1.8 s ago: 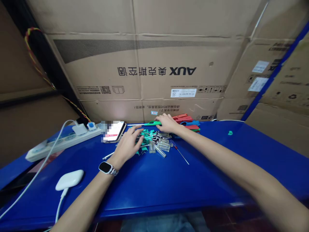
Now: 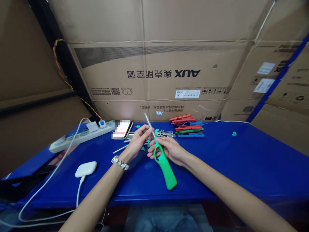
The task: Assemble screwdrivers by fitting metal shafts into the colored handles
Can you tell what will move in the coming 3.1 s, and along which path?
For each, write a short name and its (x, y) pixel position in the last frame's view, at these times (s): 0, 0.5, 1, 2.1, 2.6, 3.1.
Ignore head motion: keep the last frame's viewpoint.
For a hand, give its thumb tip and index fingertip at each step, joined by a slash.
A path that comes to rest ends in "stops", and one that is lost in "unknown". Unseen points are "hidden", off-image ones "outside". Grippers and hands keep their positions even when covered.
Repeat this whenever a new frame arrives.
green handle with metal shaft: (162, 160) (166, 149) (162, 143) (165, 150) (168, 152) (171, 149)
small teal plastic collar: (157, 134) (158, 135) (154, 133) hidden hidden (144, 118)
left hand: (154, 129)/(152, 133) (154, 126)/(153, 129) (147, 123)/(148, 122) (155, 127)/(157, 126) (157, 129)/(160, 129) (144, 115)/(145, 116)
right hand: (154, 137)/(151, 145) (156, 131)/(155, 139) (156, 136)/(156, 143) (154, 135)/(153, 142) (155, 131)/(154, 138) (157, 130)/(157, 141)

